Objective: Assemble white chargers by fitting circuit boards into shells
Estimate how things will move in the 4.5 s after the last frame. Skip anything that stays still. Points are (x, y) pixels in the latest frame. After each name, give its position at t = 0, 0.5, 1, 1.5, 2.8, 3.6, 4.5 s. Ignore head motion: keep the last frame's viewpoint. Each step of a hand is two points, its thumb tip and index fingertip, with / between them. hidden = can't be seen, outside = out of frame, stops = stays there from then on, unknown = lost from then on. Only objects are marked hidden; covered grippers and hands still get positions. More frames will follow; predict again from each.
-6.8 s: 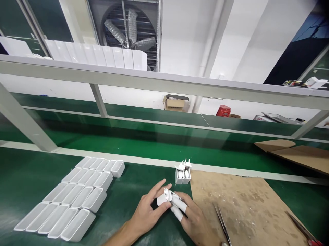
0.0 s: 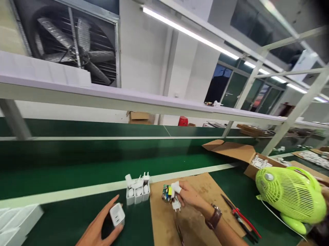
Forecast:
white charger shell: hidden (108, 230) (107, 231) (111, 227) (112, 229) (114, 233) (120, 227)
circuit board with plug cap: (169, 193) (131, 228) (125, 232) (122, 226) (122, 226) (122, 232) hidden
right hand: (170, 183)/(174, 196) (141, 237)/(138, 217) (139, 233)/(130, 217) (137, 236)/(127, 215) (135, 234)/(126, 215) (129, 241)/(123, 220) (125, 239)/(116, 233)

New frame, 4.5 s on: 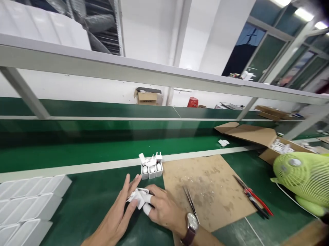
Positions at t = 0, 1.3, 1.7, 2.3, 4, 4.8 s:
white charger shell: (140, 197) (139, 207) (140, 207) (130, 177) (103, 144) (103, 144)
white charger shell: (61, 184) (61, 184) (61, 184) (61, 184) (61, 184) (44, 188)
left hand: (133, 199)/(127, 176) (142, 219)/(128, 187) (144, 219)/(129, 187) (132, 181)/(121, 166) (124, 128)/(100, 118) (58, 187)/(48, 192)
right hand: (144, 206)/(136, 201) (146, 199)/(139, 202) unknown

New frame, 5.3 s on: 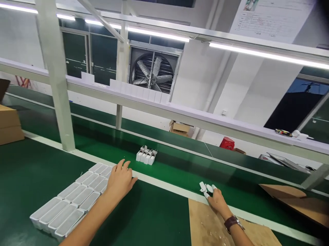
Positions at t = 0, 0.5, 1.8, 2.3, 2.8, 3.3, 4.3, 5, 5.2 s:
white charger shell: (129, 174) (139, 179) (166, 207) (167, 208) (164, 216) (168, 212) (170, 213) (172, 215) (175, 215)
circuit board with plug cap: (208, 189) hidden (195, 204) (204, 198) (197, 194) (199, 191) (198, 191) (201, 193) (192, 199)
left hand: (133, 176)/(130, 176) (137, 184)/(137, 188) (164, 216)/(164, 193) (164, 217)/(165, 192) (169, 237)/(166, 193) (167, 225)/(172, 201) (169, 221)/(175, 202) (170, 223)/(177, 205) (170, 221)/(175, 206)

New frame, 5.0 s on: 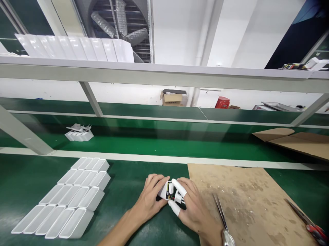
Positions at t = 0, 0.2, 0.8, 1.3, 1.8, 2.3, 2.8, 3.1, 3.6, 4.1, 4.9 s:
white charger shell: (166, 190) (169, 189) (166, 189) (167, 190) (168, 189) (171, 190) (170, 190) (169, 187) (169, 188) (168, 178) (189, 167)
circuit board with plug cap: (171, 191) (169, 193) (165, 185) (163, 186) (164, 184) hidden hidden hidden (169, 186) (167, 176) (188, 163)
left hand: (167, 195)/(170, 179) (166, 194)/(169, 180) (167, 198)/(160, 170) (163, 189)/(163, 176) (163, 188)/(162, 175) (170, 202)/(159, 177) (170, 200)/(161, 176) (171, 200)/(160, 174) (169, 196)/(166, 179) (171, 184)/(160, 163) (190, 160)/(179, 151)
right hand: (176, 198)/(173, 180) (184, 191)/(177, 180) (176, 196)/(166, 189) (175, 197)/(166, 187) (173, 198)/(166, 188) (176, 186)/(169, 187) (175, 186)/(168, 186) (175, 189)/(172, 181) (174, 199)/(172, 185) (178, 193)/(176, 176) (185, 186)/(188, 181)

